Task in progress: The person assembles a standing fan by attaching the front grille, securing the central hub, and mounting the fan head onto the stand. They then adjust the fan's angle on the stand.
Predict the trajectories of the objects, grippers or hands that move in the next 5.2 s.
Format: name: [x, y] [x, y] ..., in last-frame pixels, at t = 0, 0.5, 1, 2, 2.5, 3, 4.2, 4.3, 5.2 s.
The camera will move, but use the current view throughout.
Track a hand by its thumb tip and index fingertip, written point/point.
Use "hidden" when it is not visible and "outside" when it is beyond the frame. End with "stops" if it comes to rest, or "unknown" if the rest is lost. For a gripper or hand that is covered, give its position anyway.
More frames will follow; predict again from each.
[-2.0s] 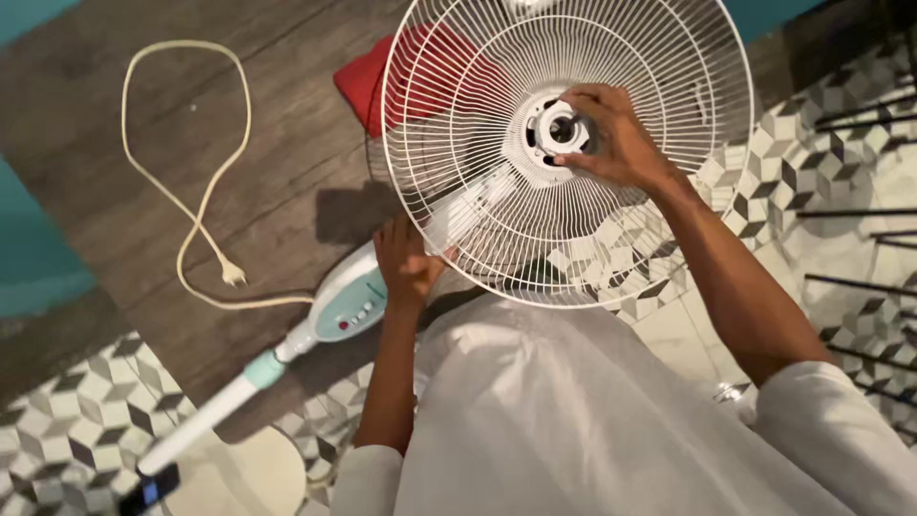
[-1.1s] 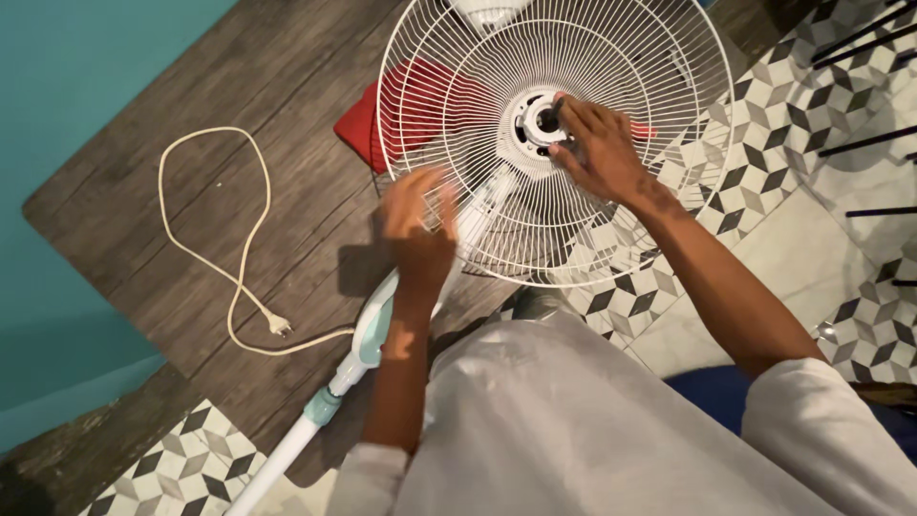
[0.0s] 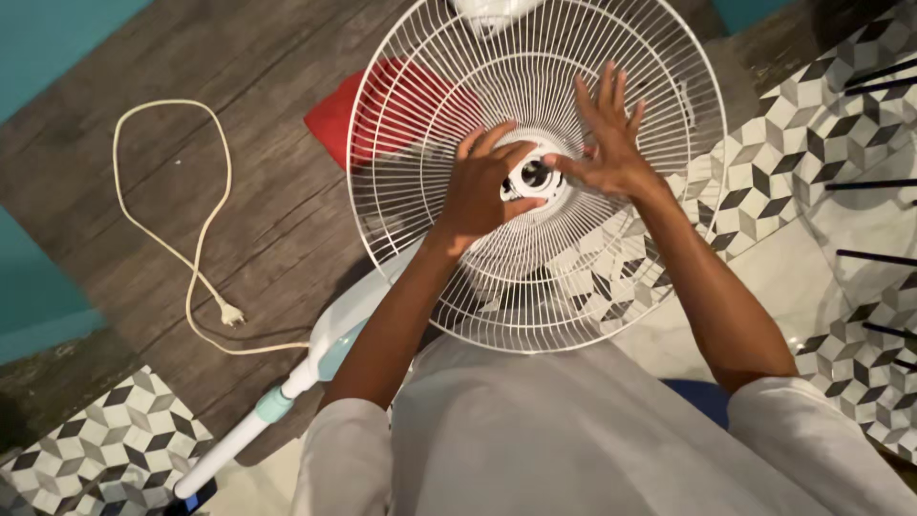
white standing fan with wire grille: [427, 215] [423, 216] [420, 226] [418, 235] [419, 237] [413, 238] [409, 243] [399, 245] [417, 246]
left hand: [543, 204]/[534, 141] [543, 211]/[545, 142] [525, 189]/[520, 148] [523, 181]/[522, 146] [533, 195]/[524, 150] [536, 206]/[531, 153] [519, 188]/[516, 153] [521, 211]/[516, 158] [545, 224]/[538, 153]
right hand: [546, 159]/[584, 73] [546, 198]/[550, 146] [556, 195]/[558, 168] [562, 156]/[558, 153] [565, 152]/[556, 152] [564, 159]/[549, 142] [556, 175]/[551, 152] [544, 197]/[545, 149] [554, 215]/[573, 164]

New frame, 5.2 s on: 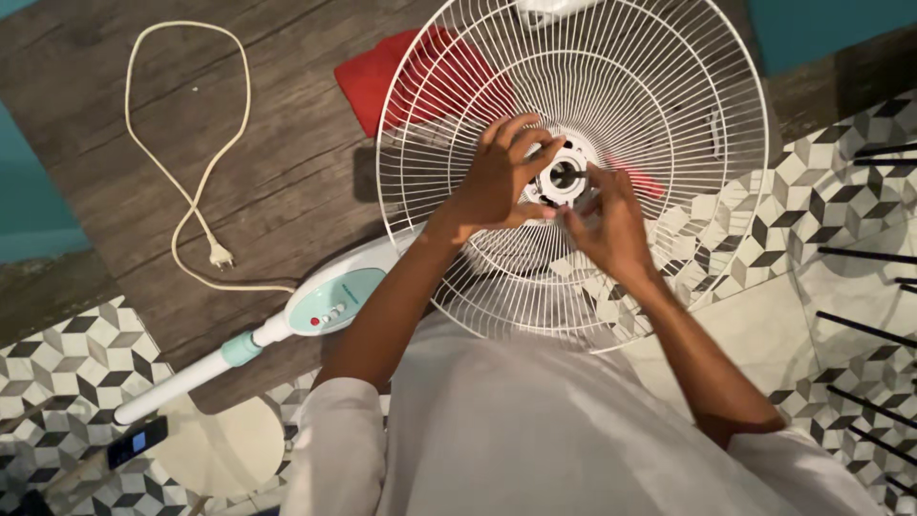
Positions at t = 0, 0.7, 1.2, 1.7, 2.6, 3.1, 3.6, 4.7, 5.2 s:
white plastic lock nut: [563, 175] [546, 157] [553, 166] [565, 180] stops
left hand: [554, 217]/[559, 145] [546, 187]/[534, 129] [537, 180]/[560, 138] [540, 197]/[576, 155] [540, 179]/[553, 120] [536, 136]/[541, 113] [542, 165]/[540, 123] [535, 177]/[539, 139] [531, 171]/[539, 143]
right hand: [564, 210]/[591, 162] [548, 183]/[582, 147] [545, 199]/[587, 179] [570, 219]/[595, 190] [557, 215]/[573, 144] [550, 215]/[578, 157] [544, 214]/[586, 163] [544, 202]/[589, 158] [543, 206]/[592, 171]

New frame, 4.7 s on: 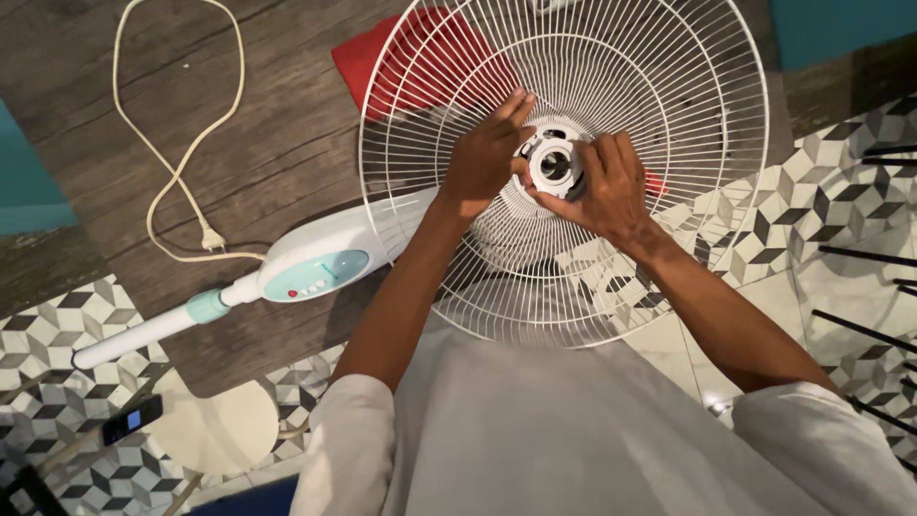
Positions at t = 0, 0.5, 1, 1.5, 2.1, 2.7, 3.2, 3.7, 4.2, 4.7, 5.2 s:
white standing fan with wire grille: [415, 209] [417, 212] [402, 223] [420, 214] [427, 209] [428, 211] [429, 207] [481, 185] [492, 175] [499, 169] [490, 174]
white plastic lock nut: [555, 165] [555, 166] [558, 163] [556, 162] [556, 160] [558, 153] [562, 148] [548, 150] stops
left hand: [526, 169]/[531, 131] [523, 164]/[531, 135] [531, 185]/[538, 141] [532, 174]/[546, 133] [518, 160]/[539, 132] [520, 142]/[531, 136] [550, 191]/[555, 123] [566, 176]/[542, 113] [561, 170]/[537, 107] [575, 171]/[544, 113] [568, 166]/[536, 112]
right hand: [534, 194]/[580, 152] [533, 199]/[583, 165] [547, 181]/[589, 165] [531, 194]/[581, 156] [537, 189]/[583, 155] [542, 190]/[588, 160] [560, 189]/[595, 161] [682, 54]/[704, 59] outside unknown

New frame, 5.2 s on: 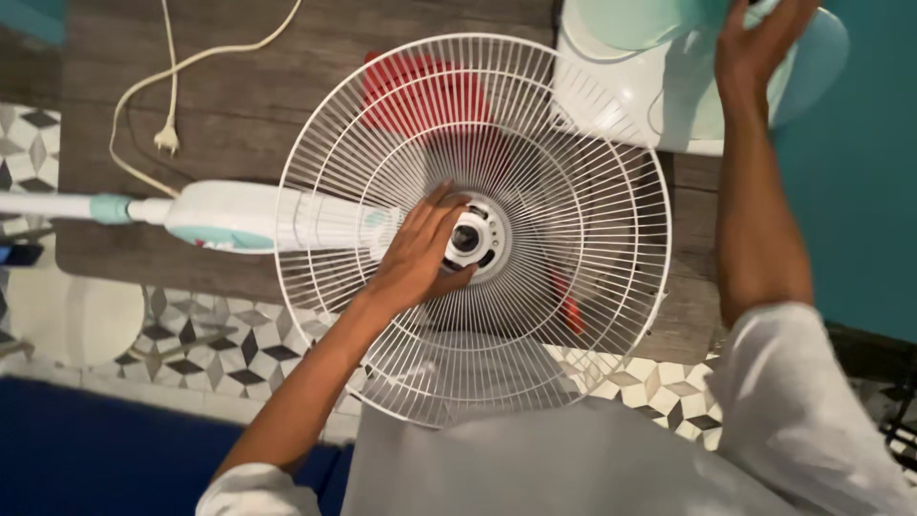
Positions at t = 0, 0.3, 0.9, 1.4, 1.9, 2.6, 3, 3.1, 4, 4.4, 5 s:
white standing fan with wire grille: [372, 229] [357, 226] [338, 244] [338, 252] [343, 261] [298, 234] [303, 242] [308, 250] [298, 229] stops
translucent teal fan blade: [709, 14] [709, 14] [709, 14] [702, 36] [864, 150] [412, 263] [420, 269] [417, 277] [427, 286] [447, 284] [449, 284]
left hand: [471, 268]/[466, 206] [473, 266]/[461, 199] [471, 277]/[460, 205] [475, 286]/[467, 216] [475, 289]/[465, 224] [443, 277]/[470, 209] [393, 252]/[418, 199] [372, 232]/[394, 182] [428, 312]/[470, 248] [435, 314]/[476, 246] [438, 314]/[480, 242]
right hand: [732, 12]/outside [653, 175]/[678, 150] [717, 157]/[749, 139] [723, 142]/[723, 121] [880, 157]/[868, 110] [526, 380]/[515, 370] [505, 388]/[497, 378] [497, 395]/[490, 384] [507, 400]/[495, 387] [548, 396]/[611, 409] [566, 403]/[616, 405]

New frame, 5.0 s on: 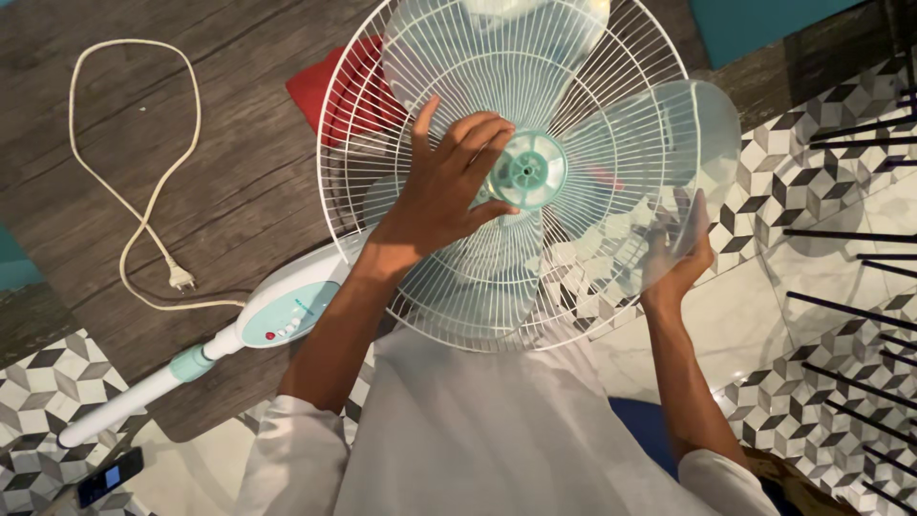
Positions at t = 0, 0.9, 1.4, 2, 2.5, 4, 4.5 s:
white standing fan with wire grille: [358, 244] [352, 236] [387, 233] [394, 226] [412, 225] [404, 245] [403, 256]
black blade cap: hidden hidden hidden hidden hidden [709, 1] [547, 176]
left hand: [522, 220]/[511, 132] [507, 198]/[537, 126] [523, 213]/[503, 134] [529, 196]/[526, 172] [524, 164]/[519, 154] [561, 205]/[513, 144] [543, 215]/[499, 137]
right hand: [659, 224]/[699, 189] [698, 217]/[698, 187] [694, 218]/[700, 187] [685, 219]/[704, 193] [646, 209]/[704, 174] outside [544, 205]/[551, 153]

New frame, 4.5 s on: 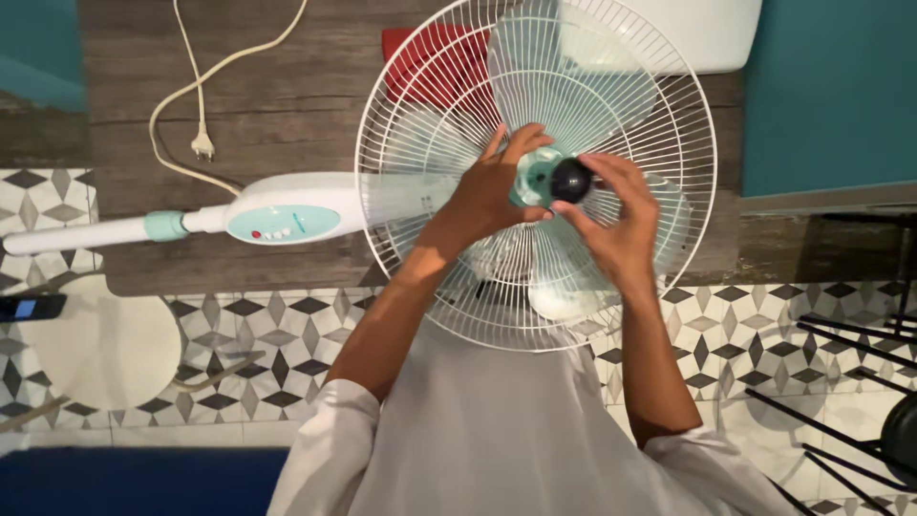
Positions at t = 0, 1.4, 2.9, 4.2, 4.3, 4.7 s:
black blade cap: [570, 179] [547, 175] stops
left hand: [549, 223]/[544, 132] [540, 212]/[539, 155] [543, 219]/[523, 173] [543, 221]/[546, 160] [544, 220]/[533, 165] [545, 221]/[532, 147]
right hand: [555, 206]/[583, 159] [543, 197]/[560, 159] [554, 188]/[562, 159] [589, 176]/[576, 171] stops

